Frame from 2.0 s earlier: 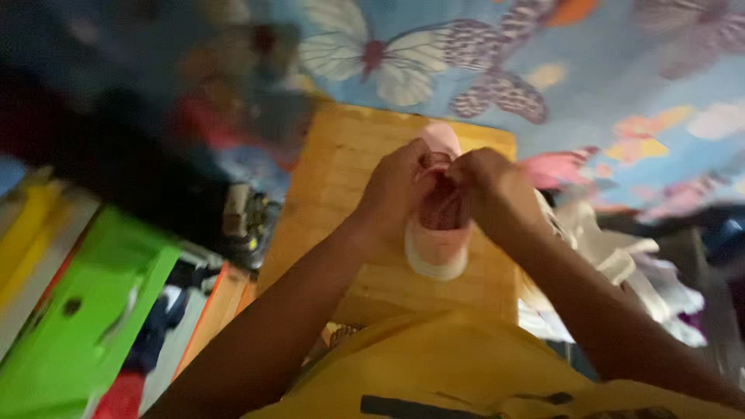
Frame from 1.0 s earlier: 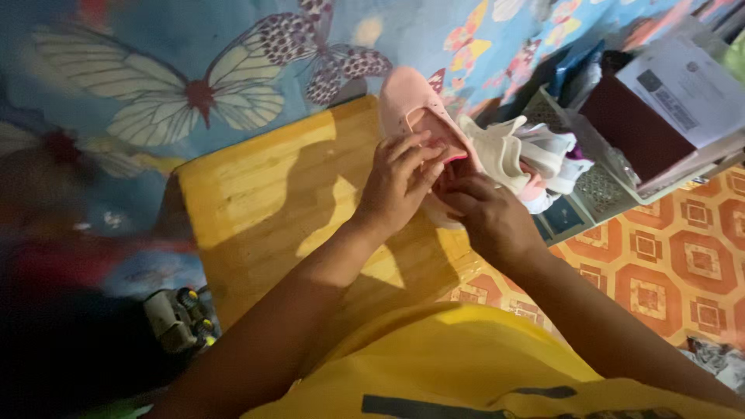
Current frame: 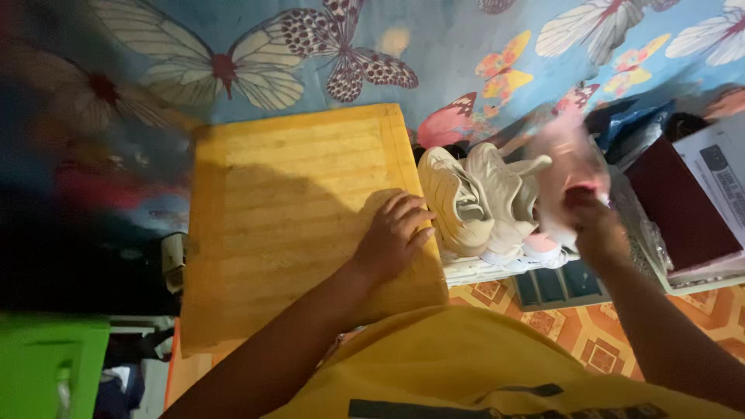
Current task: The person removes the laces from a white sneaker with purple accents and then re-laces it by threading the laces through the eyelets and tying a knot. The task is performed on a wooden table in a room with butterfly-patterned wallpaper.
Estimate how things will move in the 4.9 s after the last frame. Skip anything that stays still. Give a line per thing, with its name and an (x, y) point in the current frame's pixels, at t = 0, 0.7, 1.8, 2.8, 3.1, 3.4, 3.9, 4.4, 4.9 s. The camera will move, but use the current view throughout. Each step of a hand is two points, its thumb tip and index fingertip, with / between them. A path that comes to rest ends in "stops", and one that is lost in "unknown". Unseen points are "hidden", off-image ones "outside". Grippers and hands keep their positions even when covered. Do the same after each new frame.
pink sneaker with white sole: (570, 177) (554, 200) stops
white sneaker with purple lining: hidden hidden hidden (544, 186) (569, 159) (578, 125) (388, 165) (325, 202) (325, 207)
white sneaker with purple lining: hidden hidden hidden hidden hidden (628, 135) (464, 139) (344, 187) (354, 204)
white shoelace: hidden hidden hidden hidden hidden hidden (450, 131) (388, 160) (393, 166)
left hand: (430, 233)/(432, 214) (451, 235)/(456, 221) (509, 241)/(514, 236) (482, 242)/(507, 222) (496, 241)/(510, 226) (501, 212)/(509, 193) (396, 153)/(390, 134) (335, 179)/(302, 158) (310, 176)/(308, 154)
right hand: (575, 221)/(566, 214) (595, 258)/(610, 259) (551, 237)/(586, 222) (565, 200)/(558, 211) (597, 182)/(583, 185) (604, 164)/(601, 159) (419, 209)/(442, 189) (363, 253)/(365, 234) (403, 236)/(395, 219)

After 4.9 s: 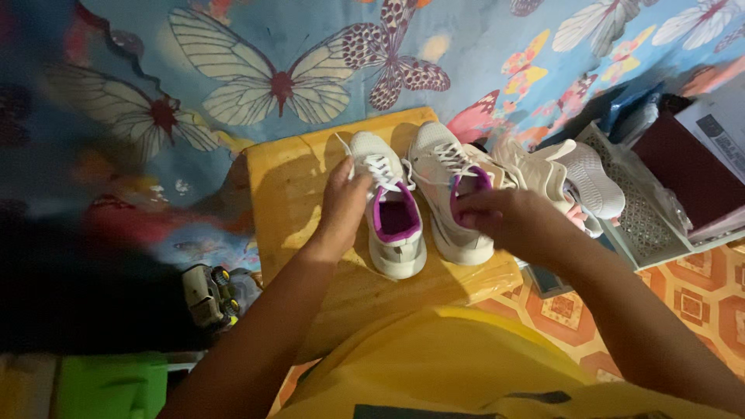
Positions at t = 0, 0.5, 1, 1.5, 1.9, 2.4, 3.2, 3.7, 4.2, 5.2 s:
white sneaker with purple lining: (388, 204) (389, 181) (420, 95) (446, 122) (438, 137) (412, 145) stops
white sneaker with purple lining: (454, 192) (461, 177) (378, 220) (376, 212) stops
white shoelace: (451, 158) (458, 142) (417, 150) (375, 159) (396, 180) (389, 165) (398, 175) (395, 171) (393, 168) (398, 176)
left hand: (369, 176)/(361, 155) (375, 188)/(375, 144) (391, 106)/(386, 39) (433, 122)/(436, 88) (405, 147)/(400, 136) (384, 189)/(387, 177) (393, 182)/(391, 175) (395, 186)/(387, 176) (396, 182)/(393, 175) (405, 190)/(399, 175)
right hand: (470, 223)/(459, 208) (473, 222)/(475, 203) (384, 246)/(371, 224) (455, 178)/(485, 142) (451, 187)/(462, 135) (418, 169)/(406, 157) (437, 154)/(426, 121) (409, 184)/(413, 167) (434, 160)/(437, 144) (417, 171)/(419, 171)

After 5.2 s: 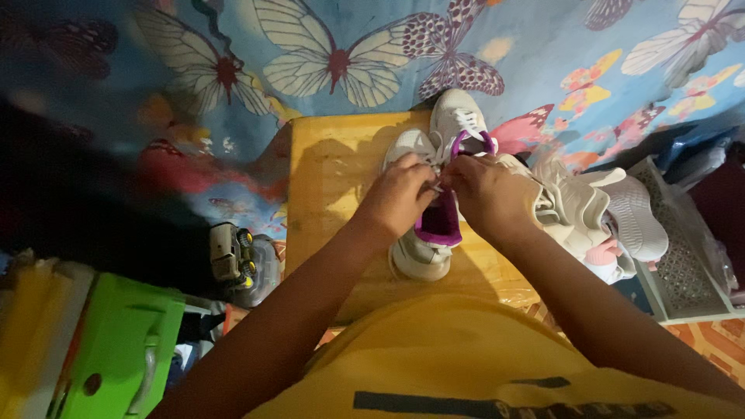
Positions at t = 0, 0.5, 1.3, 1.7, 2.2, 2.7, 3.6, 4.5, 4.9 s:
white shoelace: (434, 178) (428, 180) (429, 179) (428, 174) (426, 179) (420, 175) (411, 162) (422, 167) (423, 166)
left hand: (435, 194)/(431, 179) (412, 181)/(408, 173) (391, 182)/(381, 177) (423, 191)/(422, 183) (393, 188)/(391, 178) (395, 179)/(401, 152) (386, 168)/(368, 166) (410, 185)/(413, 173) (417, 177)/(416, 172)
right hand: (450, 177)/(451, 178) (473, 171)/(472, 159) (500, 165)/(506, 166) (442, 184)/(433, 172) (497, 168)/(504, 168) (486, 171)/(496, 160) (447, 190)/(458, 191) (431, 171)/(428, 168) (431, 174)/(431, 165)

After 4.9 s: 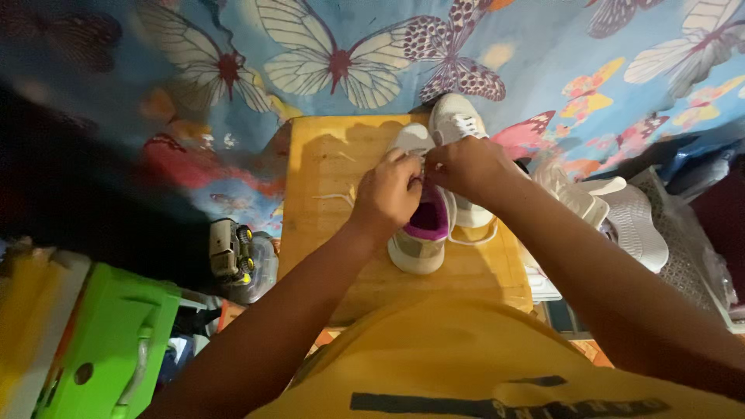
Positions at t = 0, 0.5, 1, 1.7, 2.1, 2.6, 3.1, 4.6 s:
white shoelace: (424, 168) (426, 166) (429, 171) (426, 166) (430, 169) (428, 171) (439, 168) (441, 176)
left hand: (417, 179)/(416, 174) (414, 176)/(415, 154) (401, 170)/(400, 166) (381, 158)/(387, 162) (418, 178)/(419, 168) (394, 171)/(390, 172) (425, 173)/(431, 164) (435, 190)/(431, 176)
right hand: (432, 176)/(432, 168) (440, 171)/(435, 155) (473, 161)/(467, 146) (498, 152)/(502, 151) (448, 177)/(441, 166) (502, 161)/(510, 161) (457, 171)/(456, 168) (453, 183)/(467, 184)

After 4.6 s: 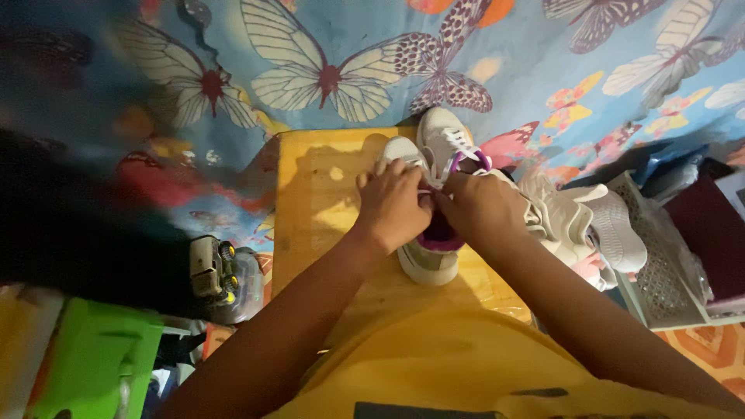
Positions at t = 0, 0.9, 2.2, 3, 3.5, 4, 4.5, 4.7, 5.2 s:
white shoelace: (427, 189) (419, 181) (428, 181) (426, 179) (424, 180) (416, 176) (417, 174) (419, 176) (420, 179)
left hand: (423, 202)/(418, 189) (387, 173)/(379, 181) (414, 189)/(414, 185) (421, 183)/(416, 181) (406, 177)/(408, 178) (407, 182)/(407, 173) (378, 181)/(376, 173) (401, 183)/(404, 161) (396, 185)/(392, 181)
right hand: (439, 195)/(453, 195) (451, 194)/(461, 197) (452, 170)/(457, 171) (435, 187)/(429, 177) (443, 182)/(443, 173) (428, 183)/(424, 176) (463, 172)/(458, 161) (442, 173)/(434, 161) (458, 172)/(457, 159)

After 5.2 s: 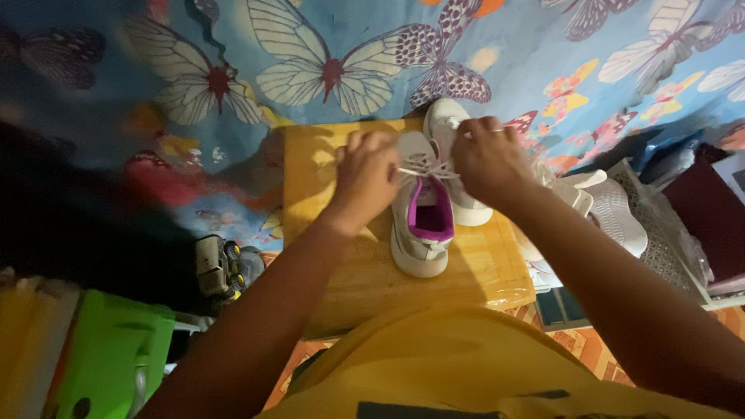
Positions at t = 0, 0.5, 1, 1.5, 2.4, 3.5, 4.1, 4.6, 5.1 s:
white shoelace: (423, 170) (421, 168) (423, 167) (430, 169) (435, 166) (447, 170) (448, 174) (444, 169) (435, 167)
left hand: (398, 176)/(394, 172) (403, 169)/(411, 159) (410, 175)/(418, 164) (414, 179)/(417, 165) (412, 171)/(426, 161) (441, 196)/(433, 154) (438, 174)/(432, 169) (433, 172)/(427, 171) (415, 164)/(417, 135)
right hand: (460, 162)/(460, 148) (438, 171)/(426, 162) (437, 173)/(438, 165) (454, 170)/(456, 157) (457, 171)/(444, 156) (499, 154)/(493, 152) (466, 183)/(475, 166) (462, 191)/(473, 189) (457, 194)/(463, 184)

